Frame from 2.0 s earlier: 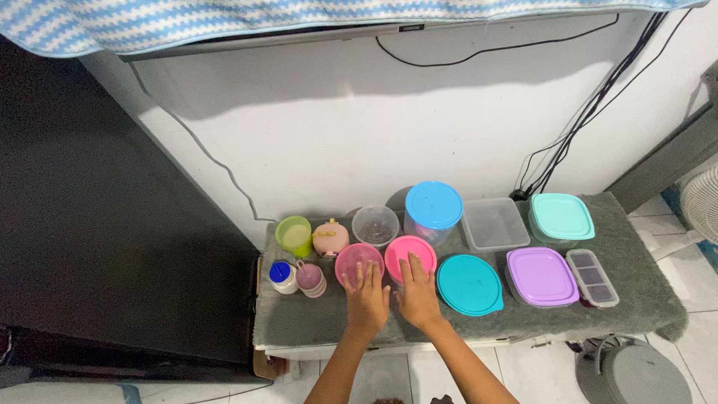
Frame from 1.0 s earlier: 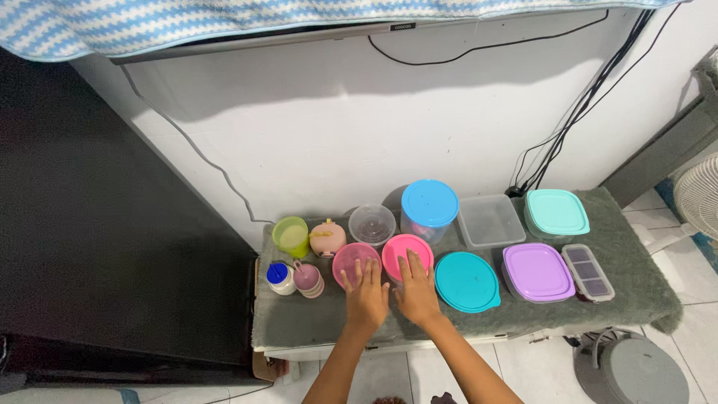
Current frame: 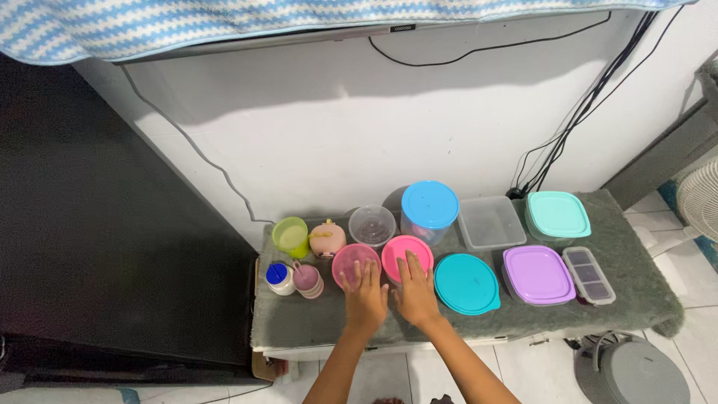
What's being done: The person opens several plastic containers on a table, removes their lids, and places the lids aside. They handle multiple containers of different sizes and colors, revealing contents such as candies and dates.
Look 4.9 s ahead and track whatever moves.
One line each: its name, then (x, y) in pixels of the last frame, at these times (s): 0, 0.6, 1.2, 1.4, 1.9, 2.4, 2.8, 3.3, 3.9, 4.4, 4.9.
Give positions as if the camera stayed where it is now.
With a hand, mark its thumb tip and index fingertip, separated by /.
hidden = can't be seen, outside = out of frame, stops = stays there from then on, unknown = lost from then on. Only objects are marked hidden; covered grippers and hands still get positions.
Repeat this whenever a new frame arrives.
small clear bottle: (282, 286) (282, 286) (282, 286) (282, 286) (282, 286) (283, 287) (274, 265) (294, 247) (293, 239) (301, 243) (303, 236)
blue and white bottle cap: (276, 274) (276, 274) (276, 274) (276, 274) (276, 274) (278, 275) (266, 249) hidden hidden hidden (300, 219)
left hand: (386, 286)/(374, 262) (333, 281)/(321, 259) (280, 286)/(273, 267) (276, 286)/(269, 266) (275, 294)/(272, 276) (276, 293)/(265, 274) (290, 279)/(269, 245) (335, 251)/(320, 228) (335, 246)/(322, 224) (330, 255)/(321, 228) (335, 243)/(316, 216)
right hand: (395, 292)/(401, 258) (367, 287)/(366, 254) (302, 281)/(296, 249) (292, 275)/(290, 254) (288, 284)/(291, 269) (284, 276)/(290, 271) (280, 246)/(283, 249) (299, 215)/(317, 228) (304, 211)/(315, 218) (301, 220)/(313, 225) (309, 202)/(339, 211)

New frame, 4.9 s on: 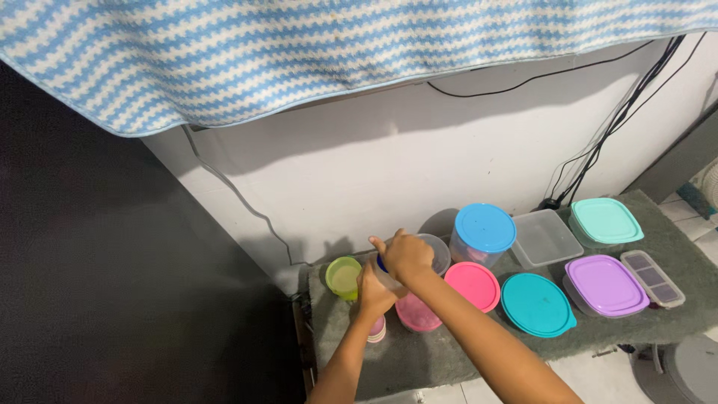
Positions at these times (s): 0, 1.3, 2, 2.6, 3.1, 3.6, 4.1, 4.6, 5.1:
small clear bottle: (388, 281) (384, 271) (386, 269) (385, 271) (384, 269) (384, 270) (382, 270) (377, 271) (375, 271)
blue and white bottle cap: (385, 264) (385, 254) (386, 252) (385, 254) (382, 253) (382, 253) (379, 256) (373, 255) (370, 256)
left hand: (410, 280)/(384, 255) (401, 279)/(372, 248) (403, 278)/(374, 248) (402, 279)/(372, 248) (402, 276)/(370, 247) (403, 278)/(371, 247) (402, 277)/(370, 249) (401, 276)/(368, 250) (396, 274)/(363, 252)
right hand: (375, 241)/(403, 246) (378, 237)/(406, 236) (374, 225)/(402, 235) (382, 230)/(389, 232) (367, 249)/(373, 227) (366, 248)/(369, 229) (375, 256)/(369, 251) (368, 250)/(363, 243) (373, 244)/(366, 240)

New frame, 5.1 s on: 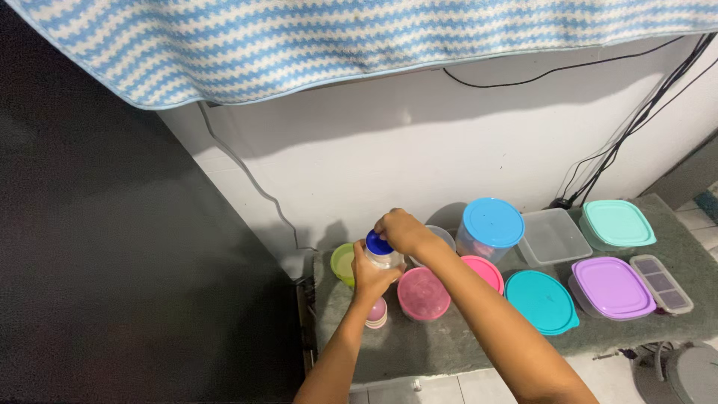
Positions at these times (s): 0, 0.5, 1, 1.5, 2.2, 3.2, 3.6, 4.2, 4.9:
small clear bottle: (384, 259) (383, 260) (381, 262) (380, 262) (375, 265) (333, 335) (336, 345) (343, 350) (343, 356)
blue and white bottle cap: (379, 244) (381, 243) (379, 246) (382, 243) (387, 239) (364, 321) (367, 348) (370, 354) (372, 354)
left hand: (404, 264)/(372, 241) (402, 264)/(370, 242) (404, 262)/(369, 241) (407, 262)/(367, 240) (398, 272)/(363, 249) (352, 335)/(321, 326) (354, 348)/(324, 336) (360, 355)/(332, 340) (335, 309)/(321, 298)
right hand: (382, 233)/(376, 229) (387, 237)/(390, 231) (365, 228)/(392, 229) (375, 237)/(382, 229) (397, 229)/(385, 221) (377, 317)/(363, 308) (375, 340)/(370, 332) (377, 355)/(373, 345) (379, 297)/(381, 294)

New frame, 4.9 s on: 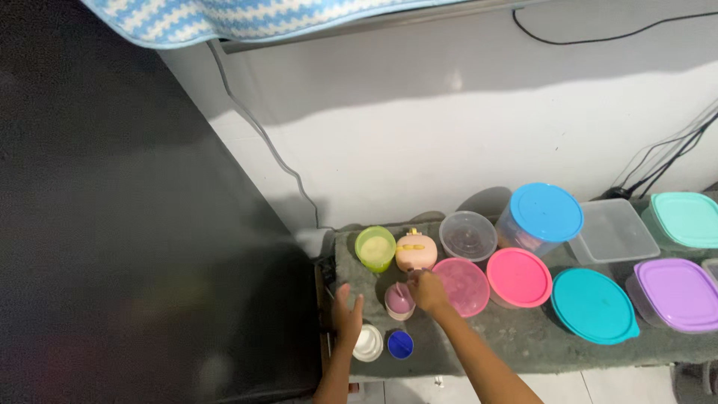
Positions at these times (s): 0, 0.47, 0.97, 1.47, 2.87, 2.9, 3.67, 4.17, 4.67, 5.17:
lime green cup container: (375, 248) (374, 248) (375, 244) (395, 252) (422, 263) (423, 263) (407, 254) (371, 267) (367, 275) (364, 287)
small clear round lid: (375, 245) (374, 245) (374, 239) (394, 245) (421, 252) (422, 253) (446, 214) (414, 240) (390, 246) (372, 255)
left hand: (361, 293)/(346, 280) (359, 253)/(357, 249) (371, 275)/(354, 251) (415, 270)/(381, 229) (436, 278)/(404, 234) (437, 279)/(404, 234) (425, 274)/(393, 233) (390, 287)/(354, 255) (384, 297)/(355, 265) (380, 314)/(356, 276)
right hand: (410, 284)/(412, 280) (384, 254)/(391, 261) (390, 249)/(388, 255) (412, 251)/(406, 261) (420, 286)/(423, 274) (422, 282)/(422, 271) (459, 219)/(454, 226) (423, 249)/(422, 253) (402, 257)/(404, 246) (381, 271)/(387, 248)

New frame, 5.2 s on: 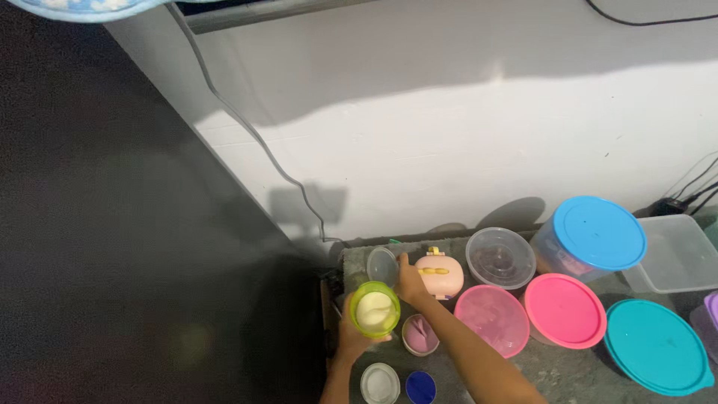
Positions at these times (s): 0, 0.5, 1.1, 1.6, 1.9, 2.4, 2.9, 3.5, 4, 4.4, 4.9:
peach hinged box with yellow handle: (439, 276) (439, 276) (437, 274) (436, 280) (436, 275) (502, 268) (589, 277) (567, 293) (597, 315) (563, 302) (547, 289)
left hand: (392, 338)/(364, 293) (373, 305)/(354, 278) (412, 295)/(412, 269) (418, 292)/(421, 267) (415, 285)/(415, 260) (477, 305)/(444, 232) (528, 291)/(487, 225) (516, 296)/(480, 233) (529, 326)/(499, 243) (540, 347)/(516, 252) (519, 325)/(487, 244)
right hand: (391, 284)/(398, 259) (386, 291)/(407, 267) (442, 276)/(441, 256) (438, 282)/(434, 271) (432, 274)/(432, 265) (485, 236)/(474, 229) (541, 289)/(547, 256) (525, 299)/(529, 266) (562, 218)/(553, 211) (542, 186)/(528, 169) (539, 217)/(520, 210)

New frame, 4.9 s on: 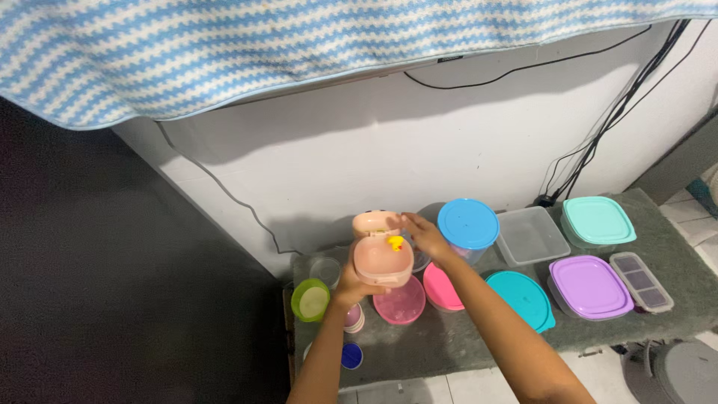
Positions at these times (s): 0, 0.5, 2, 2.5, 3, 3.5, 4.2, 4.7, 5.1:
peach hinged box with yellow handle: (383, 259) (369, 257) (360, 277) stops
pink stacked container with loop handle: (353, 318) (353, 318) (353, 318) (353, 318) (345, 318) (357, 311) (384, 279) (385, 275) (392, 283)
left hand: (389, 291)/(369, 238) (377, 288)/(350, 242) (365, 290)/(361, 276) (354, 278)/(352, 264) (335, 298)/(335, 284) (347, 322)/(337, 291) (404, 297)/(381, 266) (406, 294)/(389, 264) (408, 301)/(394, 263)
right hand: (403, 217)/(400, 214) (378, 260)/(376, 236) (372, 282)/(371, 259) (373, 280)/(366, 267) (341, 308)/(345, 305) (350, 289)/(354, 292) (364, 273)/(380, 255) (368, 274)/(376, 260) (383, 286)/(374, 271)

